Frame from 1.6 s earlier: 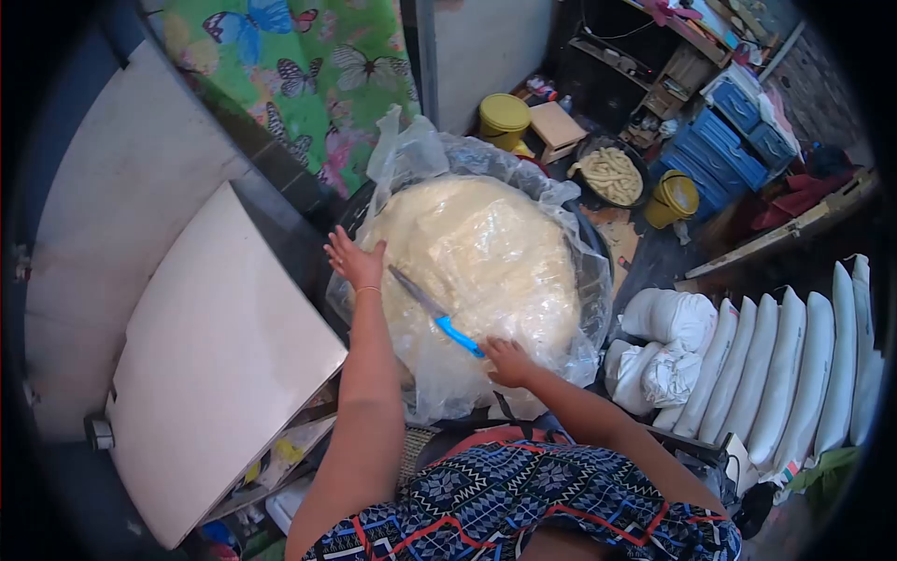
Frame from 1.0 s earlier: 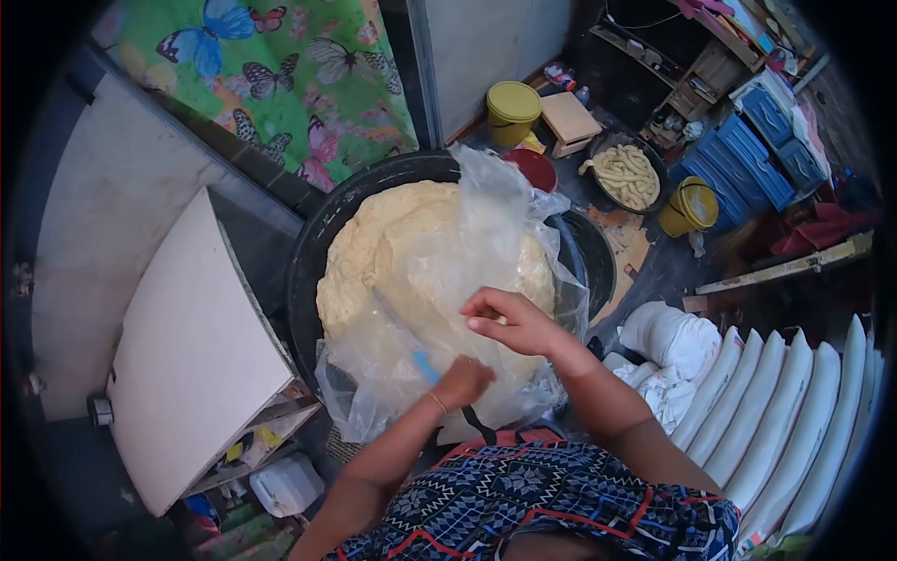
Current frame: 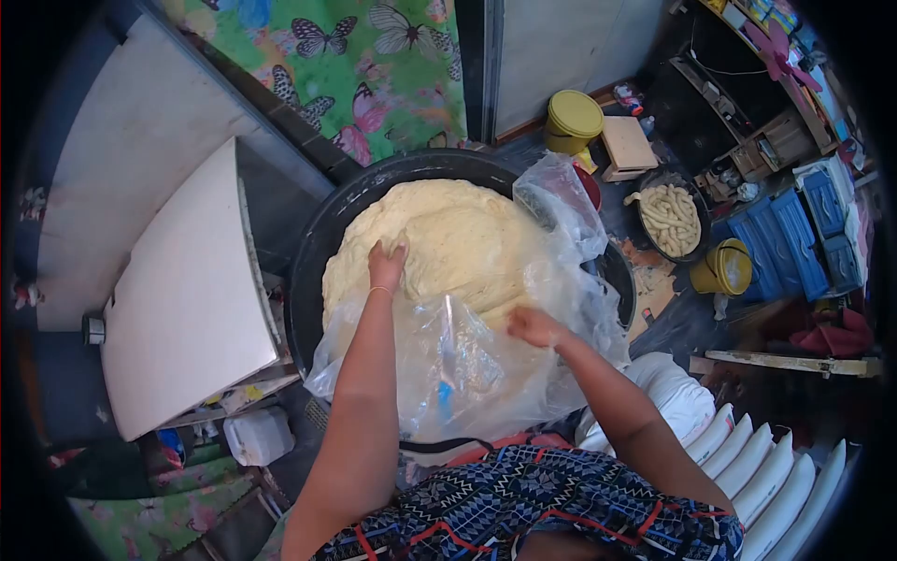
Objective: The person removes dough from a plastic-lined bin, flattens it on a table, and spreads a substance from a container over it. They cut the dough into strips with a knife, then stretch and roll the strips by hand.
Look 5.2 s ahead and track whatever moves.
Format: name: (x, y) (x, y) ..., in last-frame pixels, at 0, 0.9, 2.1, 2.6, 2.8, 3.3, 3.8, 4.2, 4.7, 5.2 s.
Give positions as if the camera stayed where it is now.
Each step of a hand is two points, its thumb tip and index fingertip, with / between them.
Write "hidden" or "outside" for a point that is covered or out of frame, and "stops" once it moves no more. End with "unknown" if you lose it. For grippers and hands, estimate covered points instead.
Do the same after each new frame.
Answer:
large piece of dough: (460, 255) (451, 253) (435, 284) (221, 333) (183, 342) (135, 354) (136, 345) (129, 350) (146, 333) (148, 340)
left hand: (407, 247)/(383, 241) (471, 325)/(460, 313) (361, 275)/(358, 253) unknown
right hand: (505, 337)/(508, 327) (502, 284)/(508, 263) (507, 249)/(517, 223) unknown

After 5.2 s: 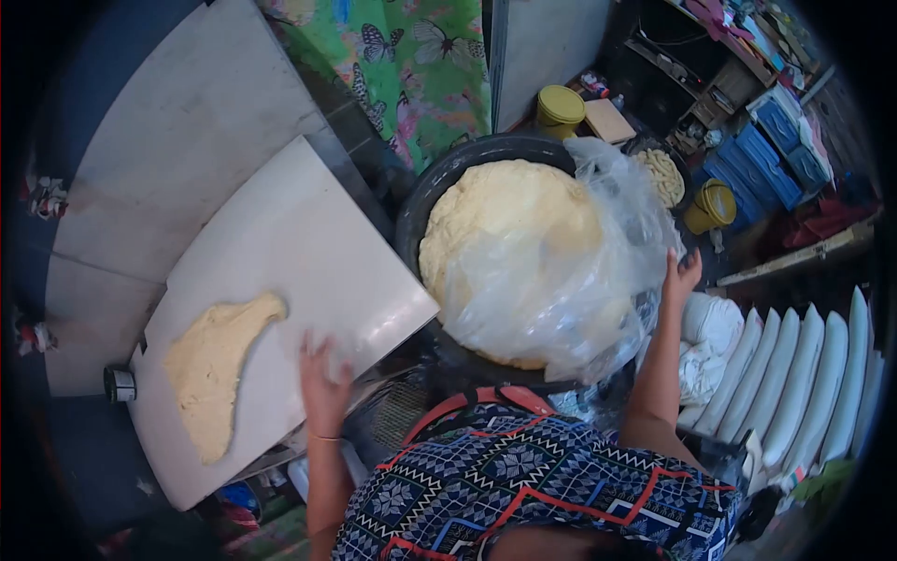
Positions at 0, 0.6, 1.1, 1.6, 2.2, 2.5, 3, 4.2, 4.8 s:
clear plastic sheet: (575, 273) (543, 228) (519, 238) (521, 239) (533, 245) stops
large piece of dough: (213, 362) (213, 362) (213, 362) (213, 362) (213, 362) (213, 362) (213, 362) (212, 370) (185, 397)
left hand: (350, 367)/(330, 339) (511, 291)/(504, 271) (470, 272)/(443, 253) (459, 344)/(447, 335) (483, 294)/(459, 277) (460, 384)/(444, 367) (302, 519)/(292, 511) (177, 391)/(192, 395) (155, 440)/(149, 431)
right hand: (670, 249)/(698, 249) (544, 108)/(541, 99) (526, 217)/(520, 182) (531, 189)/(532, 170) (596, 221)/(598, 213) (552, 301)/(558, 295) (375, 393)/(371, 372) (183, 418)/(169, 384) (167, 444)/(151, 413)

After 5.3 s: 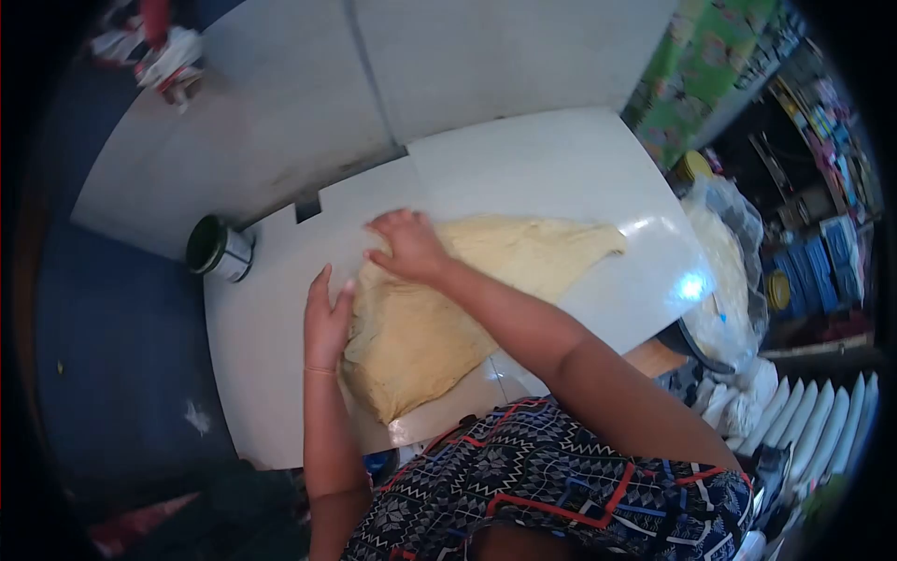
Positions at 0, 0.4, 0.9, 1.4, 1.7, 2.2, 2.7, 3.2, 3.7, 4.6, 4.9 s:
large piece of dough: (462, 295) (461, 306) (442, 274) (448, 269) (454, 262) (473, 248) (474, 237) (481, 230) (482, 225) (499, 244) (489, 241)
left hand: (353, 287)/(328, 265) (383, 304)/(360, 292) (350, 227)/(329, 214) (471, 243)/(448, 204) (500, 265)/(479, 212) (503, 189)/(502, 153) (489, 189)/(467, 162) (549, 182)/(534, 158) (533, 286)/(507, 231) (483, 351)/(451, 306) (429, 332)/(408, 291)
right hand: (362, 270)/(359, 236) (429, 275)/(432, 245) (400, 177)/(404, 150) (493, 234)/(506, 196) (529, 211)/(534, 192) (467, 204)/(478, 165) (496, 197)/(502, 170) (554, 183)/(547, 163) (561, 229)/(549, 198) (588, 311)/(574, 267) (452, 328)/(437, 281)

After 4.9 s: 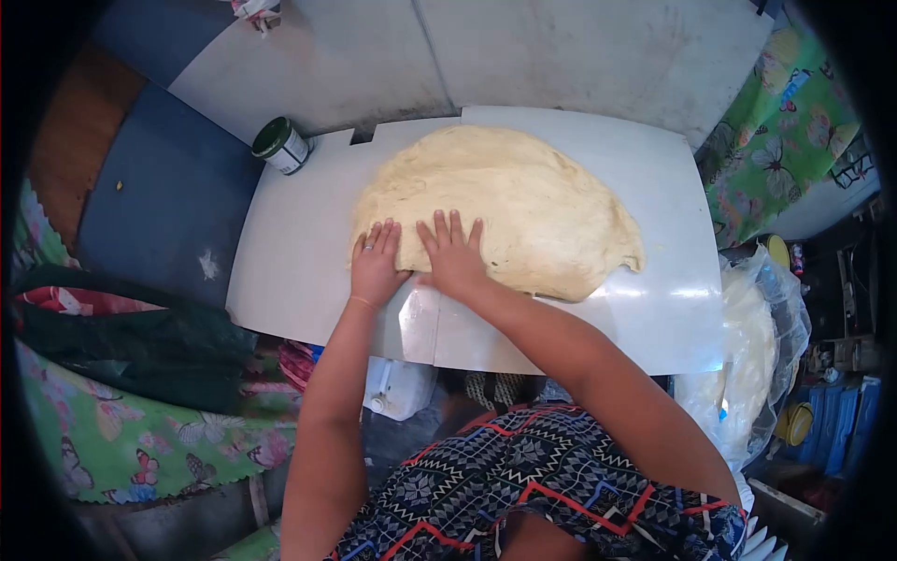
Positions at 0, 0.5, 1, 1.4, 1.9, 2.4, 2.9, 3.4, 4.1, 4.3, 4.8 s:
large piece of dough: (493, 210) (481, 229) (474, 234) (469, 226) (448, 215) (454, 216) (472, 217) (486, 219) (508, 206) (494, 203) (472, 209)
left hand: (407, 268)/(400, 223) (368, 358)/(368, 336) (402, 203)/(382, 200) (398, 200)/(396, 191) (333, 168)/(319, 148) (421, 170)/(428, 149) (483, 165)/(479, 140) (525, 143)/(516, 114) (592, 164)/(581, 128) (564, 154)/(543, 119) (377, 274)/(355, 255)
right hand: (421, 269)/(423, 222) (438, 349)/(425, 329) (378, 252)/(401, 210) (370, 256)/(389, 211) (325, 233)/(333, 199) (388, 192)/(396, 169) (495, 134)/(511, 121) (602, 135)/(606, 136) (577, 204)/(592, 174) (585, 209)/(599, 179) (447, 324)/(426, 261)

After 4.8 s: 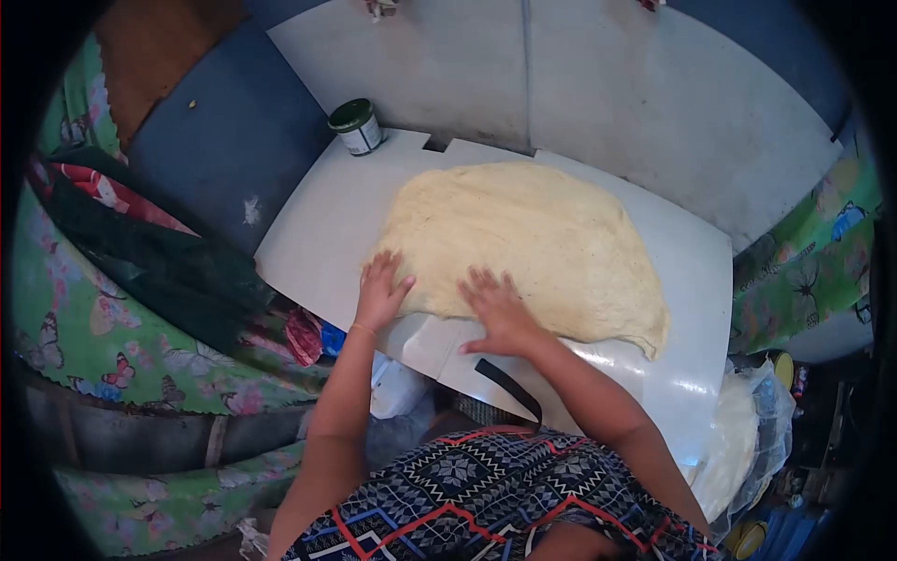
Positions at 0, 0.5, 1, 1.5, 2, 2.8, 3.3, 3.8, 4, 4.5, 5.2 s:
large piece of dough: (519, 250) (528, 250) (520, 258) (524, 265) (520, 270) (506, 247) (516, 262) (518, 261) (520, 265) (516, 258) (514, 251)
left hand: (413, 279)/(397, 254) (413, 217)/(397, 212) (349, 213)/(347, 203) (437, 173)/(445, 168) (429, 170)/(435, 166) (399, 287)/(403, 256) (531, 267)/(533, 222) (529, 283)/(546, 239) (533, 277)/(548, 229) (617, 250)/(612, 217) (651, 247)/(641, 226)
right hand: (462, 346)/(462, 283) (394, 252)/(414, 215) (355, 236)/(382, 198) (367, 225)/(389, 205) (393, 229)/(403, 210) (538, 286)/(556, 280) (545, 370)/(583, 354) (539, 250)/(562, 232) (538, 280)/(563, 259) (620, 287)/(643, 269) (642, 289)/(667, 265)

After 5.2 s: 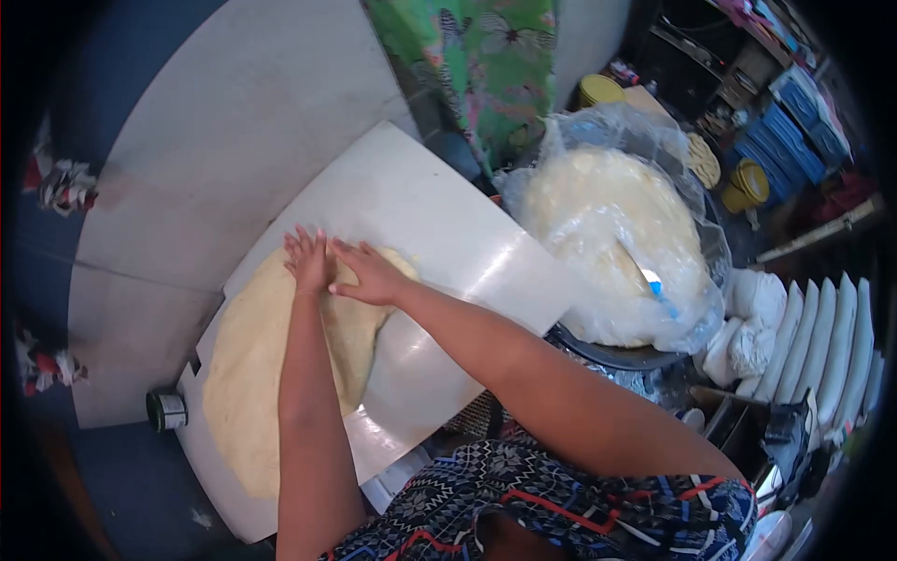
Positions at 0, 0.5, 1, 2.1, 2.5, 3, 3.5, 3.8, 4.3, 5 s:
blue-handled knife: (650, 279) (644, 265) (640, 330) (401, 249) stops
large piece of dough: (292, 358) (293, 362) (293, 362) (293, 362) (293, 362) (293, 362) (293, 362) (293, 362) (310, 359) (328, 350)
left hand: (325, 237)/(312, 230) (554, 273)/(544, 227) (535, 350)/(534, 311) (186, 454)/(186, 451) (158, 416)/(162, 424) (173, 421)/(165, 422) (171, 438)/(176, 433) (216, 411)/(232, 388) (250, 441)/(228, 429) (264, 309)/(245, 289)
right hand: (334, 288)/(331, 242) (647, 241)/(644, 239) (673, 359)/(669, 339) (312, 335)/(295, 303) (203, 438)/(184, 422) (187, 414)/(185, 403) (179, 429)/(189, 438) (235, 444)/(223, 417) (228, 402)/(216, 374) (264, 304)/(262, 276)

